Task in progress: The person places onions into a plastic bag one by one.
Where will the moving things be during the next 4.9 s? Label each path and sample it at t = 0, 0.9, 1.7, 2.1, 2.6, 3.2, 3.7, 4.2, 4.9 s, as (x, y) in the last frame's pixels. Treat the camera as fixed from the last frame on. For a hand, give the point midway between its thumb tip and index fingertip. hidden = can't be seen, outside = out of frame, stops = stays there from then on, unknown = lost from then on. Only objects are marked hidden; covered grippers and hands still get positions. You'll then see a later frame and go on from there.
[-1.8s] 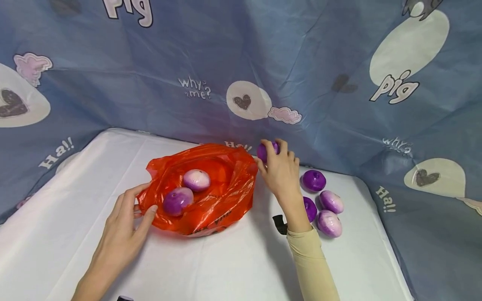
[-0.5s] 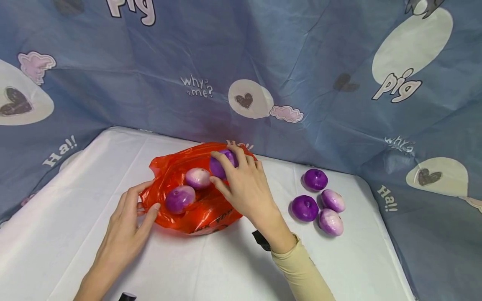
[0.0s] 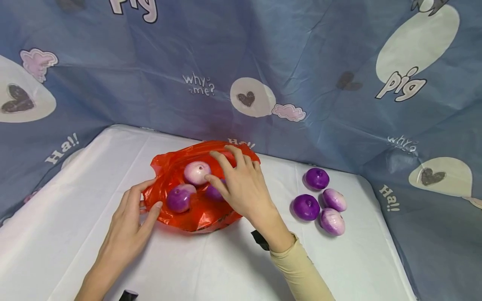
purple onion: (216, 190) (228, 183) stops
dark purple onion: (306, 207) (306, 207) (306, 207) (306, 207) hidden hidden (302, 205) (302, 205) (298, 202)
right hand: (203, 165) (216, 166) (240, 169) (254, 173) (272, 181) (283, 192) (286, 202) (288, 204) (285, 197)

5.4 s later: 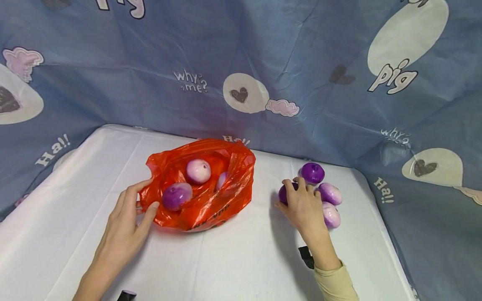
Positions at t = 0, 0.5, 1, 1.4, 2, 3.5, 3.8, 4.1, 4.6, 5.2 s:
dark purple onion: (288, 195) (282, 193) (275, 194) (266, 193) (241, 189) (203, 181) (204, 185) stops
right hand: (275, 194) (269, 192) (261, 193) (252, 193) (226, 190) (188, 177) (192, 180) (193, 181) (203, 180) (221, 174)

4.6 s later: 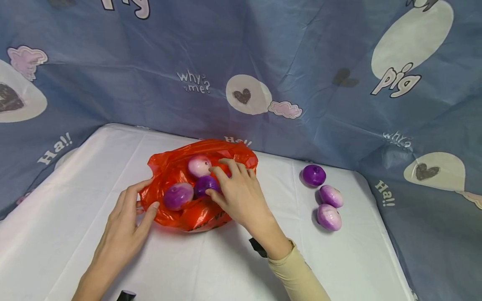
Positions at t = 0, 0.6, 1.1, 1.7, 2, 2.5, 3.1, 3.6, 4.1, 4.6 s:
right hand: (205, 181) (223, 175) (239, 173) (258, 172) (265, 168) (274, 166) (290, 163) (297, 165) (298, 168) (298, 170)

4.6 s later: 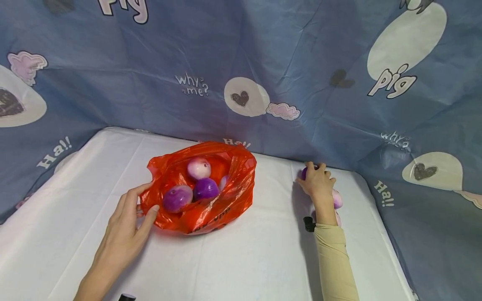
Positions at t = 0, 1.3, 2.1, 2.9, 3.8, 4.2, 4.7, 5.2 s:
dark purple onion: (310, 174) (269, 171) (279, 204) (283, 204) (282, 194) (273, 188) (264, 185) (254, 183)
right hand: (297, 171) (262, 165) (264, 180) (267, 196) (272, 195) (262, 188) (254, 184) (245, 183)

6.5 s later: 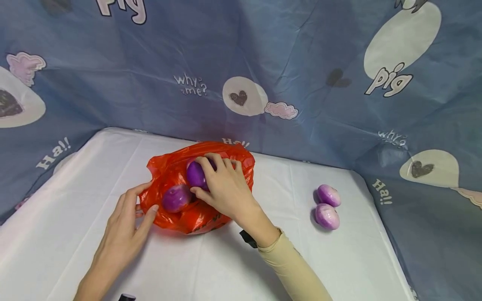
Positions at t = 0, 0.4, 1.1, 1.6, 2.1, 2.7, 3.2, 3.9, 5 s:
dark purple onion: (199, 174) (194, 175) (187, 175) (186, 175) (184, 176) (176, 172) stops
right hand: (189, 175) (182, 174) (174, 174) (178, 174) (176, 176) (205, 184) (264, 173) (304, 178) (317, 187)

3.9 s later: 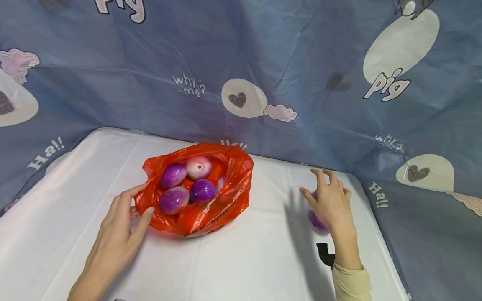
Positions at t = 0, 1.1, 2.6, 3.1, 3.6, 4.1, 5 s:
pale purple and white onion: (317, 196) (322, 196) (323, 190) (310, 186) (298, 187) (277, 184) (219, 172)
right hand: (302, 180) (314, 190) (311, 186) (298, 182) (286, 182) (263, 181) (205, 171)

